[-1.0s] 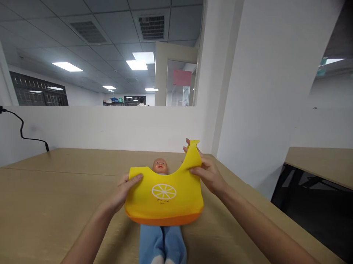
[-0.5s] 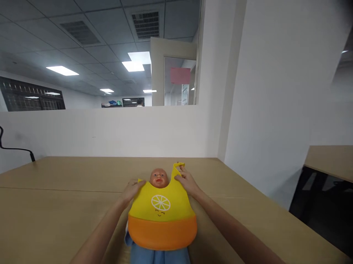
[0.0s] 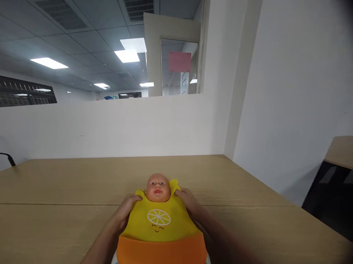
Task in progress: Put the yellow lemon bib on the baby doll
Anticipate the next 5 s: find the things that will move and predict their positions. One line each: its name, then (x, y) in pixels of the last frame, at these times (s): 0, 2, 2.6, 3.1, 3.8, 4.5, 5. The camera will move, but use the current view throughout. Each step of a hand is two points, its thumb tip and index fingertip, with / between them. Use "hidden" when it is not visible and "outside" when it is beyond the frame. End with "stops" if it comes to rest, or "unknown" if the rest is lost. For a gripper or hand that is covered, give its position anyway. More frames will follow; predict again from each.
yellow lemon bib with orange pocket: (159, 229) (158, 228) (159, 232) (159, 233) (160, 235) stops
left hand: (142, 197)/(142, 197) (148, 194)/(148, 196) (148, 194)/(150, 196) (145, 193)/(147, 194) (144, 189)/(144, 189) (148, 195)/(147, 186) (147, 192)/(145, 188)

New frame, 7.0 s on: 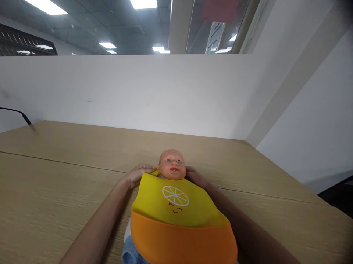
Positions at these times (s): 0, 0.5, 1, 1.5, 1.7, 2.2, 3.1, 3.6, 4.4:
right hand: (180, 174)/(175, 176) (178, 174)/(176, 176) (179, 175)/(173, 175) (178, 176)/(173, 175) (179, 175)/(177, 178) (186, 178)/(179, 178) (193, 187)/(187, 189) (194, 191)/(188, 188) outside/(214, 251)

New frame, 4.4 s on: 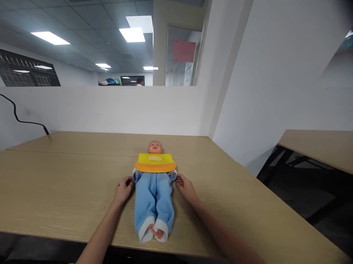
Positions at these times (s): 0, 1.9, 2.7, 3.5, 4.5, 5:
left hand: (134, 182)/(136, 181) (153, 235)/(149, 219) (155, 232)/(155, 224) (157, 230)/(162, 221) stops
right hand: (177, 183)/(173, 177) (178, 189)/(176, 180) (179, 193)/(174, 188) (179, 193)/(174, 190) (171, 231)/(166, 228) (170, 231)/(165, 230)

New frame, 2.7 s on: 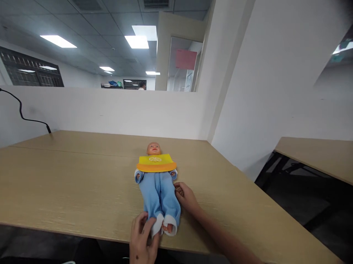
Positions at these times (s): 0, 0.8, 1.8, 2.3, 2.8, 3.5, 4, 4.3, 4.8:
left hand: (155, 228)/(156, 220) (157, 225)/(162, 217) (157, 226)/(165, 218) (157, 225)/(163, 219) (156, 226)/(164, 224) (159, 222)/(164, 218) (159, 236)/(167, 230) (154, 233)/(162, 221) (154, 229)/(160, 219)
right hand: (178, 192)/(174, 187) (178, 192)/(174, 189) (171, 227)/(166, 223) (170, 226)/(165, 225) (171, 224)/(164, 218) (171, 222)/(165, 218) (172, 225)/(163, 222) (171, 228)/(162, 226) (172, 235)/(162, 230)

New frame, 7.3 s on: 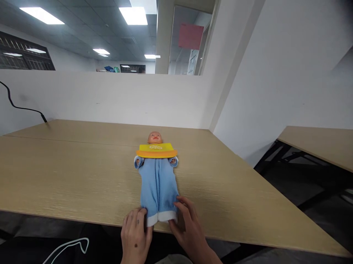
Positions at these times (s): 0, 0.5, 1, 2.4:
yellow lemon bib with orange pocket: (157, 151) (157, 151) (156, 152) (158, 167)
left hand: (146, 218)/(147, 211) (131, 185)/(132, 191) (139, 139)/(142, 142) (145, 154)/(149, 149)
right hand: (175, 217)/(174, 206) (186, 169)/(183, 168) (168, 140)/(166, 144) unknown

